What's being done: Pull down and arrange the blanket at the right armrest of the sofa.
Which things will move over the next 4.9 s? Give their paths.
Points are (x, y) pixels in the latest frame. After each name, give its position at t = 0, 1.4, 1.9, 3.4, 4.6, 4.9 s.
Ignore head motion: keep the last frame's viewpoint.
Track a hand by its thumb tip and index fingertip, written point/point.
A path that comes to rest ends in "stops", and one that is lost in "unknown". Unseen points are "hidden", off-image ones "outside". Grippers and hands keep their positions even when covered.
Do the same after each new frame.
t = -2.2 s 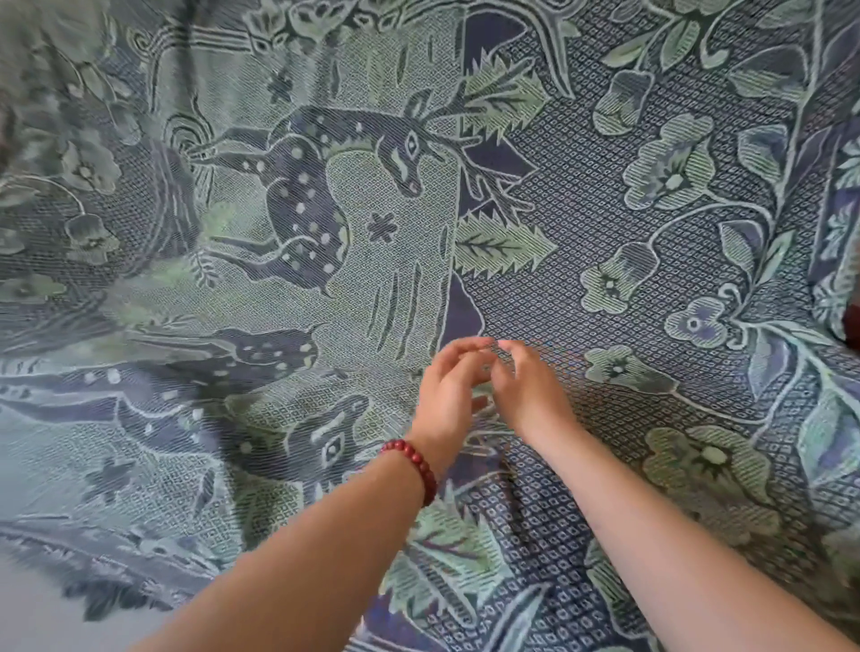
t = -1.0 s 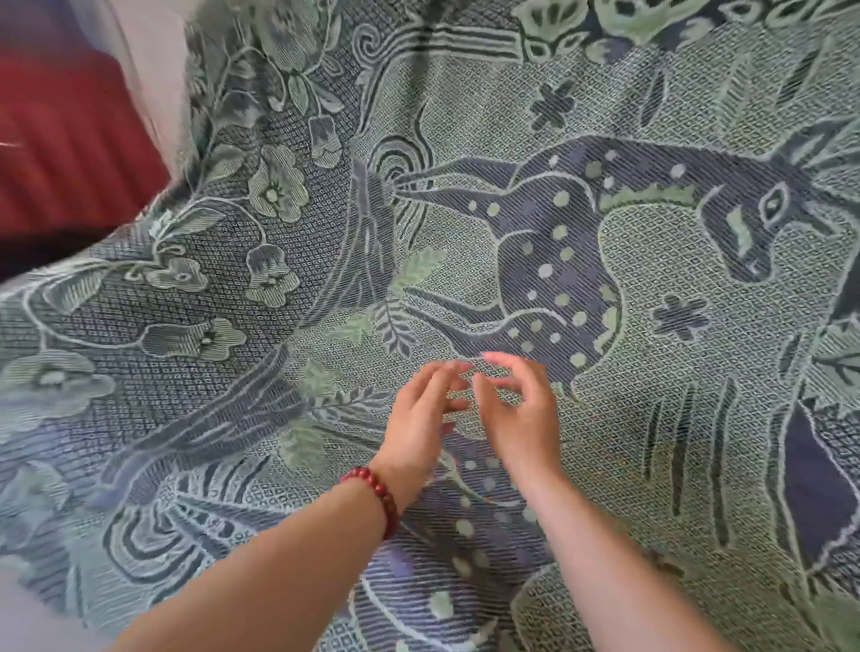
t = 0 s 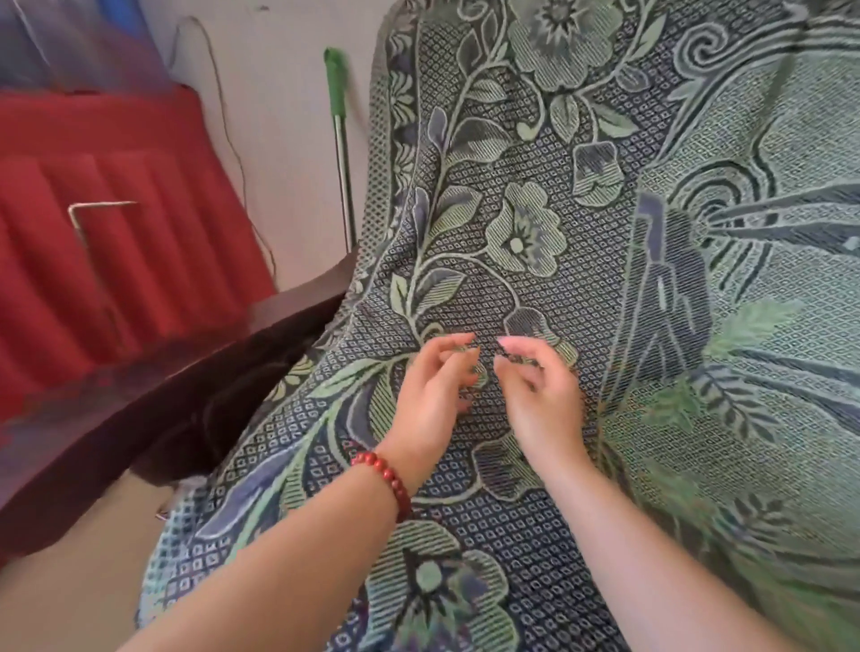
green and navy deer-patterned blanket: (605, 350) (540, 303) (542, 298) (545, 295) (553, 318) (555, 330)
left hand: (476, 349)/(483, 335) (441, 320)/(402, 319) (423, 329)/(403, 327) (431, 280)/(407, 290) (387, 365)/(353, 376) (375, 365)/(347, 382)
right hand: (497, 357)/(495, 339) (419, 297)/(422, 283) (420, 313)/(419, 298) (407, 308)/(404, 294) (413, 353)/(408, 340) (391, 364)/(383, 350)

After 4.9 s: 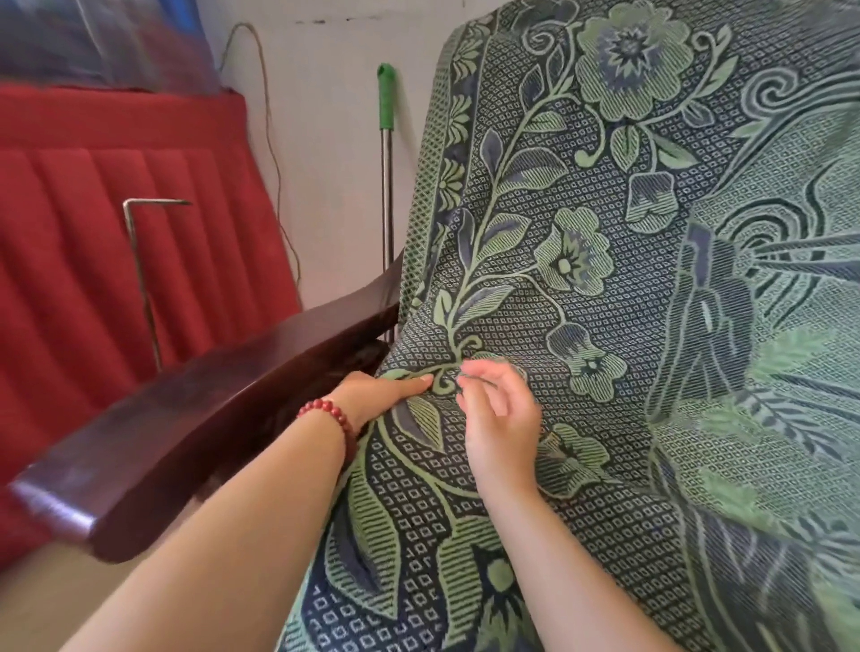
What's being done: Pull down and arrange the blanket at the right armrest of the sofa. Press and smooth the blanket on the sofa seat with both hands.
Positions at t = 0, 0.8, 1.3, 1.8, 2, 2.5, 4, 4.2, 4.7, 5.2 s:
green and navy deer-patterned blanket: (625, 356) (576, 389) (567, 409) (540, 412) (540, 418) (531, 434) (525, 433) (546, 413) (615, 354) (615, 354)
left hand: (438, 380)/(402, 395) (409, 444)/(406, 437) (405, 530)/(410, 502) (333, 534)/(349, 532) (342, 605)/(364, 545) (341, 577)/(363, 549) (332, 475)/(335, 481) (356, 468)/(345, 469) (442, 344)/(456, 321) (457, 361)/(468, 336)
right hand: (464, 380)/(459, 366) (425, 360)/(417, 346) (409, 397)/(399, 380) (390, 399)/(378, 387) (389, 401)/(377, 384) (393, 396)/(379, 388) (365, 411)/(348, 400) (410, 387)/(393, 376) (475, 384)/(462, 362) (503, 371)/(494, 350)

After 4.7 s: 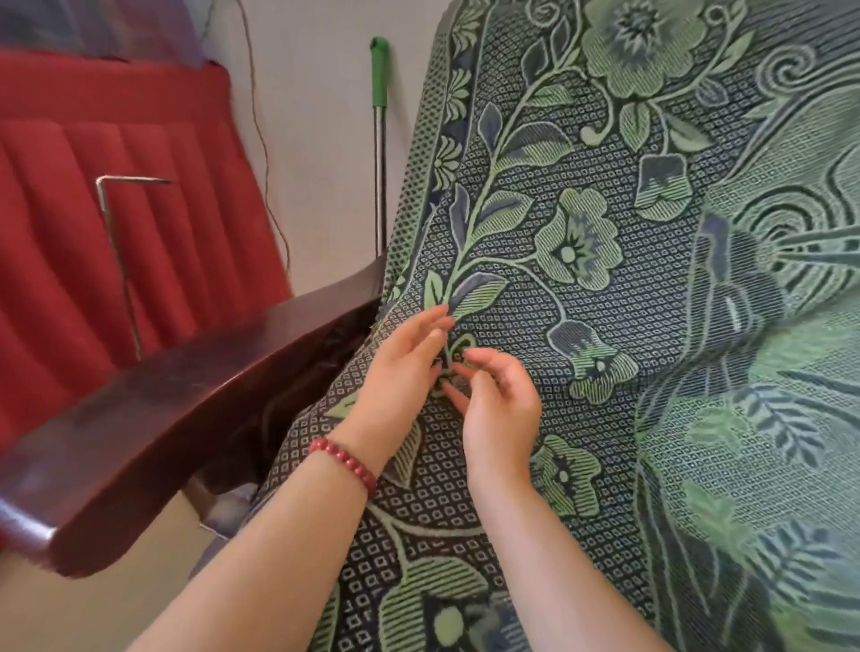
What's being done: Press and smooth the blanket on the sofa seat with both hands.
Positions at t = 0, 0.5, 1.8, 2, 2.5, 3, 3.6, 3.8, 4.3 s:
green and navy deer-patterned blanket: (618, 350) (618, 350) (615, 336) (604, 331) (621, 306) (634, 323) (635, 322) (634, 343) (691, 384)
left hand: (441, 334)/(456, 310) (455, 351)/(466, 325) (512, 345)/(505, 311) (509, 346)/(502, 311) (528, 326)/(509, 290) (537, 334)/(524, 300) (561, 375)/(553, 347) (576, 374)/(566, 341) (620, 393)/(608, 360)
right hand: (475, 376)/(462, 353) (503, 361)/(495, 340) (518, 345)/(524, 321) (515, 345)/(520, 321) (543, 333)/(554, 315) (550, 356)/(556, 338) (571, 383)/(581, 356) (584, 386)/(591, 361) (626, 402)/(646, 381)

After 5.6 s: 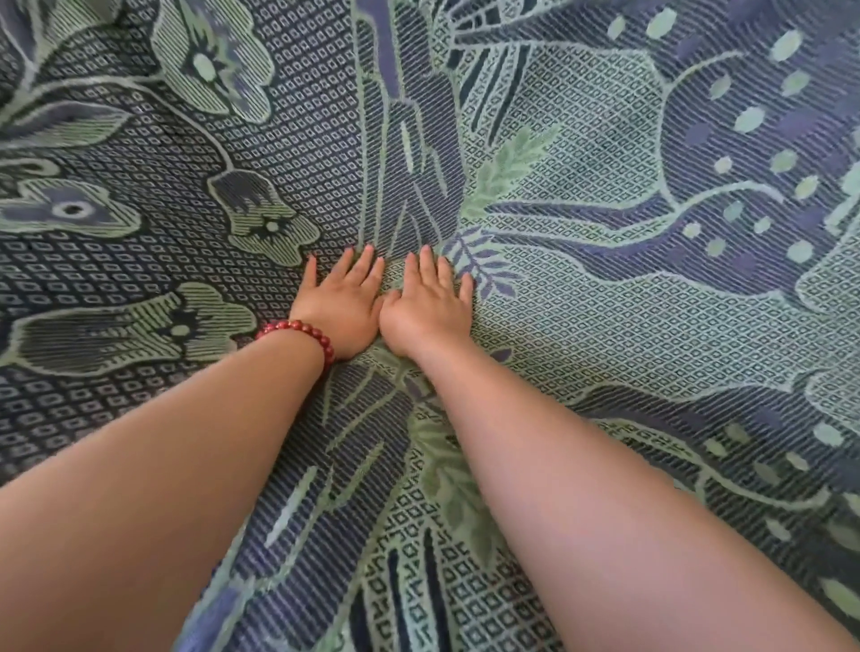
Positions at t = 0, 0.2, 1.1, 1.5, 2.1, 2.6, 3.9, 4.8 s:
green and navy deer-patterned blanket: (490, 309) (521, 308) (480, 289) (502, 273) (652, 248) (617, 248) (752, 264) (808, 254)
left hand: (386, 288)/(380, 250) (413, 292)/(409, 257) (424, 286)/(398, 250) (427, 298)/(395, 255) (644, 304)/(621, 264) (630, 302)/(606, 264) (753, 330)/(715, 283) (791, 320)/(761, 279)
right hand: (398, 283)/(416, 247) (431, 276)/(464, 239) (506, 290)/(530, 259) (502, 296)/(529, 260) (648, 302)/(655, 265) (633, 299)/(638, 263) (752, 328)/(757, 286) (804, 310)/(815, 265)

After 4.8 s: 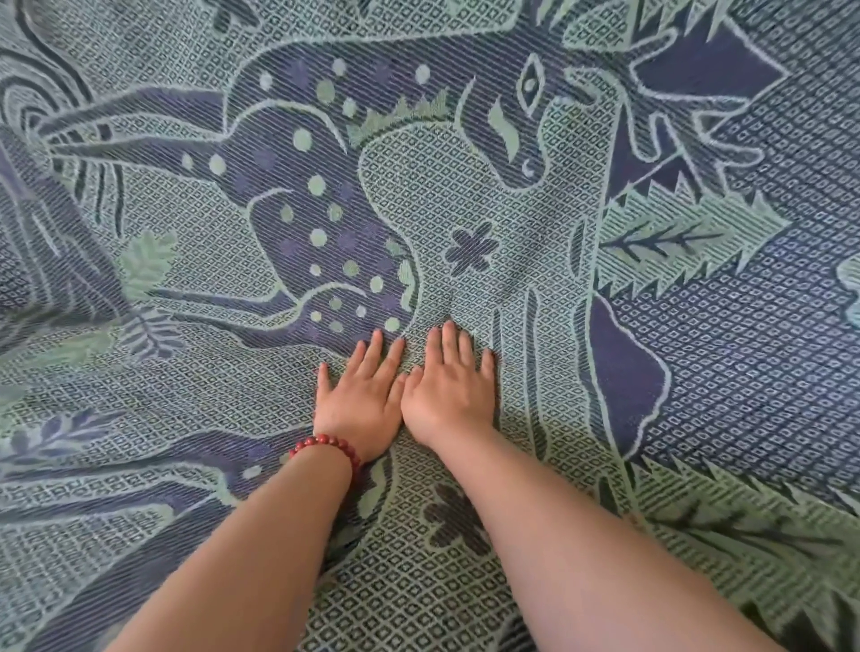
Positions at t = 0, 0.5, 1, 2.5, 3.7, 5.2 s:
green and navy deer-patterned blanket: (423, 309) (445, 309) (457, 306) (604, 316) (627, 311) (754, 294)
left hand: (407, 370)/(402, 333) (443, 358)/(440, 322) (454, 366)/(443, 327) (624, 392)/(592, 347) (661, 403)/(624, 355) (769, 366)/(725, 322)
right hand: (416, 361)/(440, 318) (452, 360)/(472, 321) (462, 362)/(481, 325) (627, 385)/(631, 348) (686, 384)/(687, 345) (778, 363)/(772, 322)

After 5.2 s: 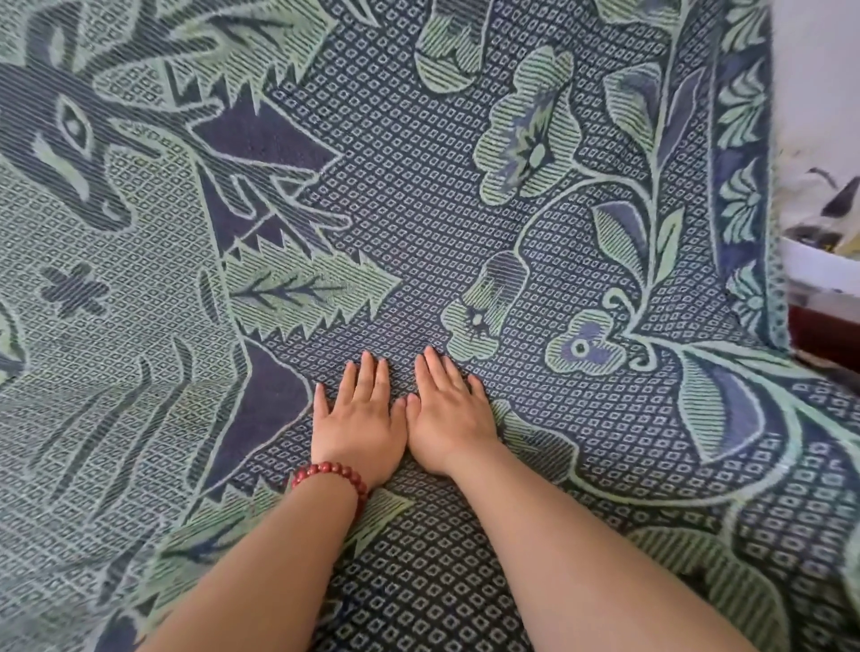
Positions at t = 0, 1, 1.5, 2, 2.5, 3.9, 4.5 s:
green and navy deer-patterned blanket: (396, 323) (433, 320) (424, 333) (445, 332) (440, 337) (335, 420) (249, 470)
left hand: (403, 390)/(382, 350) (479, 391)/(452, 351) (508, 401)/(480, 361) (541, 392)/(518, 356) (526, 390)/(478, 350) (502, 522)/(465, 452) outside/(404, 538)
right hand: (413, 387)/(423, 348) (486, 381)/(482, 346) (519, 383)/(525, 343) (548, 381)/(547, 345) (550, 381)/(557, 344) (504, 461)/(521, 407) (478, 585)/(504, 498)

